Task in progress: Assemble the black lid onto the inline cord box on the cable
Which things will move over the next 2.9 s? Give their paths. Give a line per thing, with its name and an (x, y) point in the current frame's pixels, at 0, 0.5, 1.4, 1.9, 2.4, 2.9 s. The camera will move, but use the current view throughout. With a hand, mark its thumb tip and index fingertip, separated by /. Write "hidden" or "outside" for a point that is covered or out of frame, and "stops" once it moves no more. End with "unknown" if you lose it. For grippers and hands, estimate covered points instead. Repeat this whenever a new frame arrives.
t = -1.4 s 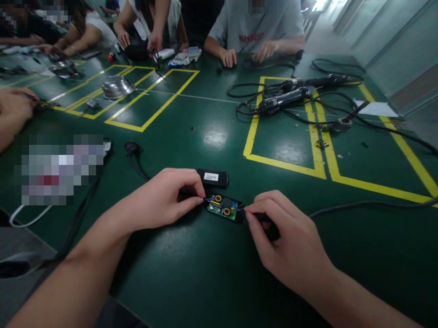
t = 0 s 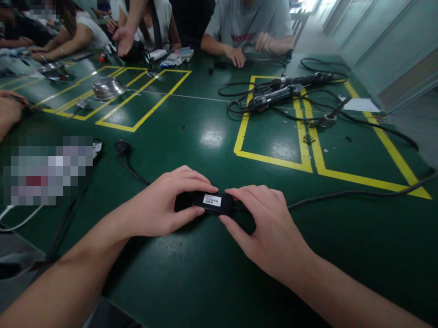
black lid with white label: (213, 201) (212, 200) (203, 174) stops
left hand: (204, 208)/(219, 194) (204, 208)/(216, 193) (199, 182)/(202, 168) (196, 200)/(195, 202) (194, 197)/(195, 200) (193, 195)/(191, 201)
right hand: (225, 211)/(223, 197) (228, 210)/(222, 196) (229, 209)/(229, 197) (233, 208)/(230, 210) (238, 206)/(230, 208) (237, 205)/(232, 214)

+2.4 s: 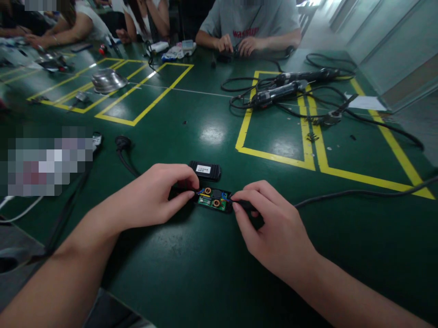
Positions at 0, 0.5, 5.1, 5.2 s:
black lid with white label: (205, 170) (205, 170) (212, 194) (210, 193)
left hand: (194, 192)/(195, 195) (193, 190)/(191, 197) outside outside
right hand: (238, 203)/(230, 204) (237, 202)/(232, 210) (226, 204)/(224, 191) (225, 204)/(223, 192)

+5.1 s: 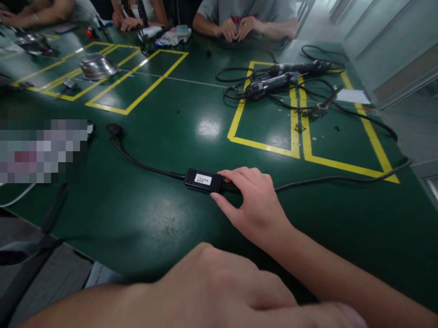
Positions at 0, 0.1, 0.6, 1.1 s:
left hand: (259, 319)/(294, 294) outside/(319, 292) (214, 182)/(193, 192) (199, 189)/(208, 176)

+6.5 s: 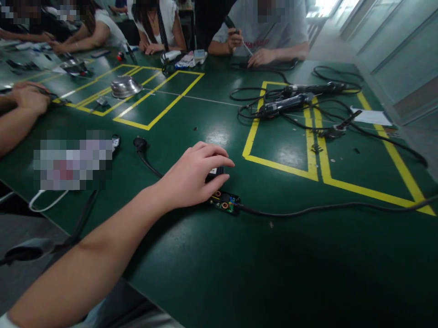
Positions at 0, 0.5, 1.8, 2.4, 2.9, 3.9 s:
black lid with white label: (215, 171) (212, 172) (220, 204) (221, 204) (221, 204) (214, 171)
inline cord box on black cable: (224, 202) (224, 202) (223, 213) (223, 213) (223, 214) (220, 204)
left hand: (227, 174)/(233, 168) (215, 178)/(227, 167) (217, 211)/(239, 205) (219, 212)/(240, 204) (220, 212)/(240, 203) (209, 191)/(203, 190)

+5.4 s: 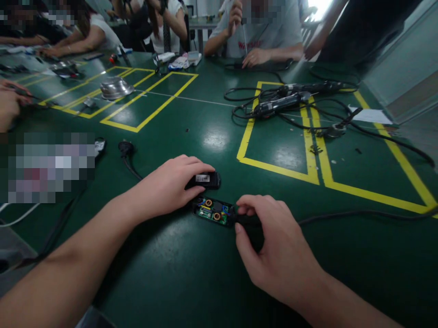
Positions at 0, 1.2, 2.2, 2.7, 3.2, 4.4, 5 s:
black lid with white label: (205, 179) (215, 211) (215, 185) (215, 185) (215, 185) (216, 183) (215, 209)
inline cord box on black cable: (214, 211) (217, 221) (215, 212) (213, 211) (214, 212) (214, 211) (215, 219)
left hand: (205, 188)/(216, 175) (213, 222)/(227, 210) (210, 190)/(216, 181) (195, 208)/(191, 208) (191, 207)/(187, 207) (210, 188)/(220, 181) (206, 215)/(218, 202)
right hand: (243, 221)/(236, 213) (231, 222)/(230, 210) (237, 219)/(235, 223) (236, 218)/(231, 219) (240, 217)/(236, 225) (228, 240)/(215, 223) (238, 224)/(234, 208)

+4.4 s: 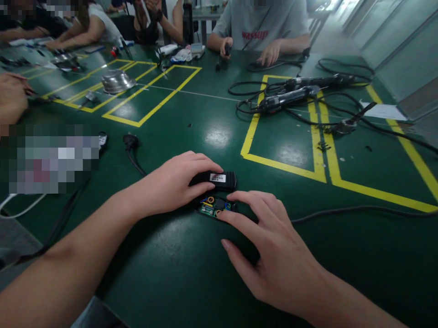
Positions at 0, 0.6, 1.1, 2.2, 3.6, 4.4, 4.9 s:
black lid with white label: (219, 179) (217, 205) (218, 207) (217, 208) (218, 208) stops
inline cord box on black cable: (216, 207) (217, 215) (219, 217) stops
left hand: (212, 184)/(223, 177) (208, 211)/(221, 199) (207, 216)/(219, 204) (208, 216)/(217, 206) (210, 216)/(217, 205) (210, 216)/(217, 205) (212, 212)/(223, 201)
right hand: (231, 236)/(217, 219) (241, 221)/(237, 205) (239, 220)/(234, 206) (237, 220)/(232, 208) (236, 221)/(231, 206) (236, 220)/(230, 204) (238, 219)/(237, 196)

